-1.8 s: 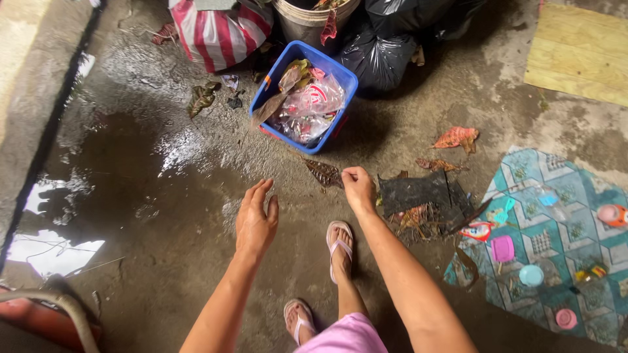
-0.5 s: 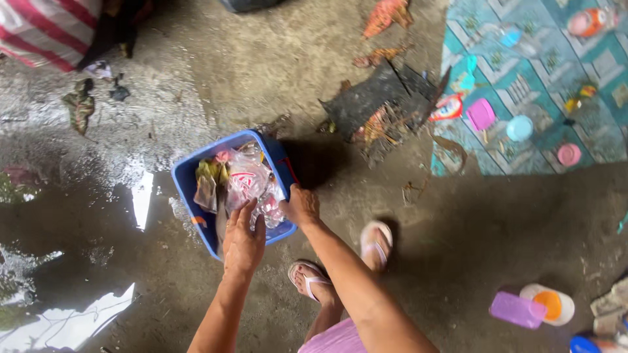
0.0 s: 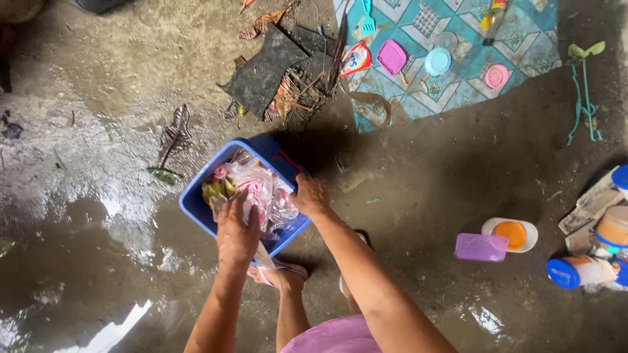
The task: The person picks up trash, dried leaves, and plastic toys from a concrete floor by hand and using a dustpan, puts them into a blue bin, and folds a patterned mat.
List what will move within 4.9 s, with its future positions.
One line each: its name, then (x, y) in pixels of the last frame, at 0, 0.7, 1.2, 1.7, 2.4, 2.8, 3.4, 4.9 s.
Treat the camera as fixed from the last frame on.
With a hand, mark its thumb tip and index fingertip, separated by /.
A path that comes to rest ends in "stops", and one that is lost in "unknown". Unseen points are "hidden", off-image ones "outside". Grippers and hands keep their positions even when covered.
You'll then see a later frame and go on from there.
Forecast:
blue plastic bin: (247, 200) (274, 143) (154, 10) (138, 16) stops
dark flat sheet scrap: (263, 71) (263, 71) (263, 71) (263, 71) (274, 79) outside (113, 32) (113, 32)
curved brown leaf: (373, 102) (373, 102) (373, 102) (373, 102) (373, 102) (373, 102) hidden (361, 92)
left hand: (254, 205)/(244, 188) (259, 180)/(245, 161) (152, 106)/(135, 87) (163, 67)/(147, 44) (234, 83)/(228, 70) (164, 30)/(151, 10) (92, 35)/(78, 11) (268, 73)/(264, 52)
right hand: (292, 192)/(300, 179) (311, 157)/(324, 163) (224, 58)/(231, 45) (304, 61)/(303, 59) (306, 64)/(312, 61) outside outside (366, 94)/(372, 88)

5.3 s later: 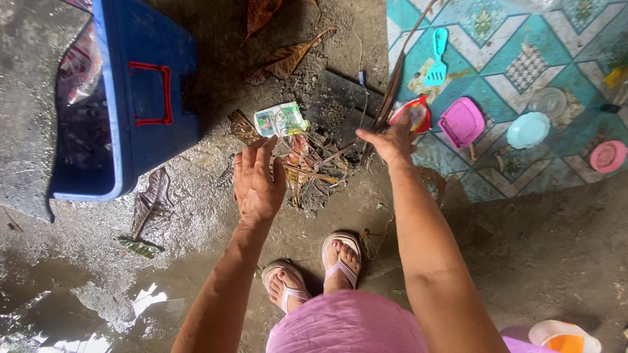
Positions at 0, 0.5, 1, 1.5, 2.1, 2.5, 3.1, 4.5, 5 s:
dark flat sheet scrap: (27, 108) (27, 108) (27, 108) (27, 108) (27, 108) (27, 108) (27, 108) (27, 108) outside
dark sheet with tangled twigs and string: (339, 127) (327, 124) outside hidden (51, 22) stops
red and white sachet: (413, 116) (408, 134) (297, 84) hidden outside stops
large red dried leaf: (263, 14) (263, 14) (263, 14) (263, 14) (263, 14) (263, 14) (263, 14) (267, 5) outside
left hand: (276, 159)/(272, 137) (247, 186)/(240, 160) outside unknown
right hand: (361, 134)/(412, 110) (356, 138)/(365, 131) unknown

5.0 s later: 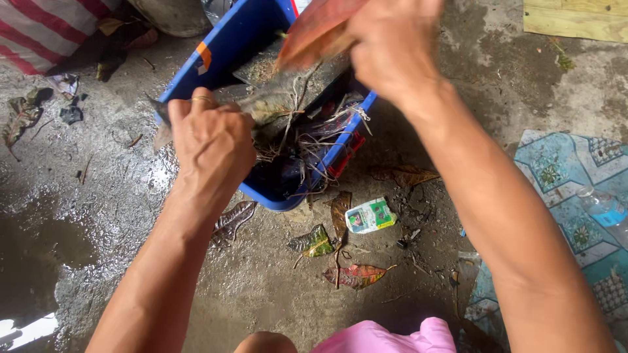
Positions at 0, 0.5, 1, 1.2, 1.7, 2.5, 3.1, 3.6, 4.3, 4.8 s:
dark flat sheet scrap: (211, 103) (248, 117) (215, 140) (215, 140) (215, 140) (215, 140) hidden hidden hidden hidden
dark sheet with tangled twigs and string: (294, 83) (317, 101) (308, 118) (308, 118) (308, 118) (308, 118) hidden hidden hidden hidden
large red dried leaf: (319, 34) (293, 109) (309, 93) stops
green and white sachet: (370, 216) (370, 216) (370, 216) (378, 207) (397, 188) (397, 213) (262, 55) (269, 98) stops
yellow-brown dried leaf: (404, 175) (404, 175) (404, 175) (404, 175) (410, 181) (418, 189) (386, 170) (305, 95) stops
green and brown leaf bunch: (322, 233) (322, 233) (322, 233) (327, 230) (339, 223) (301, 224) (325, 167) (260, 115) stops
dark brown veined leaf: (233, 221) (233, 221) (233, 221) (233, 221) (233, 221) (233, 221) (233, 221) (233, 221) (218, 226) (158, 206)
small green leaf: (170, 262) (170, 262) (170, 262) (170, 262) (170, 262) (170, 262) (170, 262) (170, 262) (178, 250) (150, 184)
left hand: (230, 132)/(235, 137) (273, 153)/(267, 148) (334, 173)/(340, 157) (368, 220)/(380, 206) (324, 239)/(354, 225) (300, 248)/(322, 244) (336, 190)/(341, 157) (180, 142)/(164, 115) (192, 264)/(179, 266) (127, 197)/(118, 205)
right hand: (363, 48)/(345, 46) (314, 121)/(311, 101) (408, 121)/(407, 117) (379, 203)/(381, 188) (410, 199)/(416, 180) (425, 220)/(426, 216) (329, 71)/(331, 51) (377, 146)/(387, 139) (219, 235)/(217, 230) (163, 177)/(151, 174)

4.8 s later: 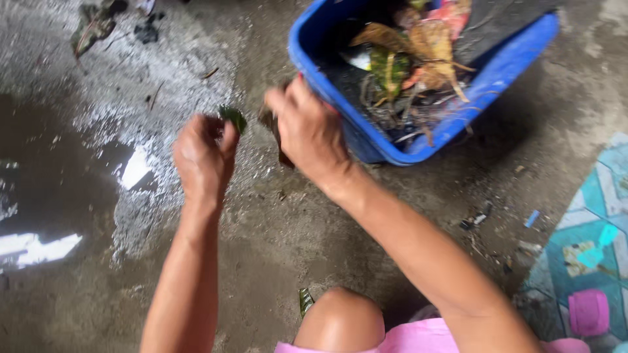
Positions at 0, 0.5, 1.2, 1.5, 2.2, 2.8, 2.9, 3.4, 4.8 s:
small green leaf: (232, 119) (387, 64) (360, 55) (360, 55) hidden hidden hidden hidden hidden
small red and yellow leaf: (415, 246) (415, 246) (413, 247) (439, 233) hidden hidden hidden hidden hidden
curved brown leaf: (531, 334) (531, 334) (531, 334) hidden hidden (500, 313) (496, 314) (546, 297) (491, 70)
left hand: (231, 125)/(219, 132) (480, 136)/(483, 129) (385, 239)/(398, 229) (411, 225)/(409, 223) (447, 99)/(474, 72) (504, 242)/(509, 230) (494, 236)/(504, 226) (524, 227)/(528, 222) outside
right hand: (286, 108)/(276, 102) (567, 158)/(564, 153) (465, 224)/(461, 213) (506, 189)/(514, 188) (540, 168)/(542, 160) (518, 336)/(528, 333) (519, 337)/(525, 336) (588, 328)/(599, 333) (491, 68)/(488, 64)

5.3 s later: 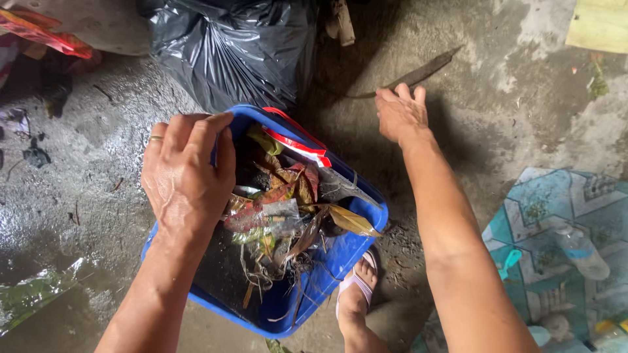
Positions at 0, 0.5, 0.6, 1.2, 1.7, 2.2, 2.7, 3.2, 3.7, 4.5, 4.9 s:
long dark dried leaf: (420, 73) (383, 129) (348, 159) (196, 289) (196, 289) hidden hidden hidden hidden hidden hidden
clump of wet green leaves: hidden outside outside outside outside outside outside (6, 168) (5, 158) outside (144, 253)
pink and yellow dried leaves: (67, 74) (67, 74) (67, 74) (67, 74) (67, 74) (67, 74) (93, 105) (28, 119) (54, 117) (32, 128) (241, 218)
left hand: (225, 133)/(225, 121) (167, 203)/(166, 157) (105, 241)/(103, 184) outside outside outside outside outside/(5, 156) (6, 148)/outside outside (105, 259)/(113, 237)
right hand: (383, 118)/(378, 109) (360, 203)/(349, 157) (326, 251)/(318, 200) outside/(215, 334) (51, 208)/(46, 180) (54, 84)/(62, 49) (65, 105)/(62, 86) (37, 158)/(21, 133) (58, 153)/(40, 142) (2, 190)/outside (147, 336)/(135, 332)

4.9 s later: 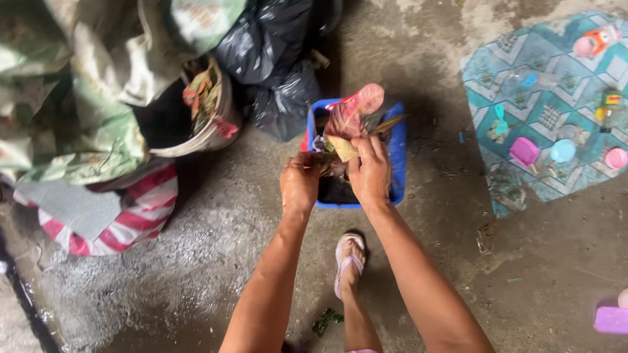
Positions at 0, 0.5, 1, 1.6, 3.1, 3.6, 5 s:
blue plastic bin: (355, 154) (351, 158) (272, 199) (210, 212) stops
pink and yellow dried leaves: (351, 118) (359, 139) (359, 139) (359, 139) hidden hidden hidden
round pink lid: (616, 158) (616, 158) (616, 158) (616, 158) (616, 158) (616, 158) (550, 76)
clear bottle with blue label: (535, 80) (535, 80) (535, 80) (535, 80) (535, 80) (535, 80) (527, 99)
orange and pink toy bottle: (597, 41) (597, 41) (597, 41) (597, 41) (597, 41) (597, 41) (606, 59)
left hand: (315, 166)/(312, 157) (309, 172)/(298, 170) (240, 225)/(230, 231) (321, 198)/(315, 183) (618, 99)/(620, 78) (618, 90)/(618, 72) (523, 111)/(517, 89)
right hand: (353, 156)/(351, 143) (395, 160)/(404, 155) (325, 196)/(327, 194) (399, 211)/(401, 200) outside outside (583, 73)/(603, 47)

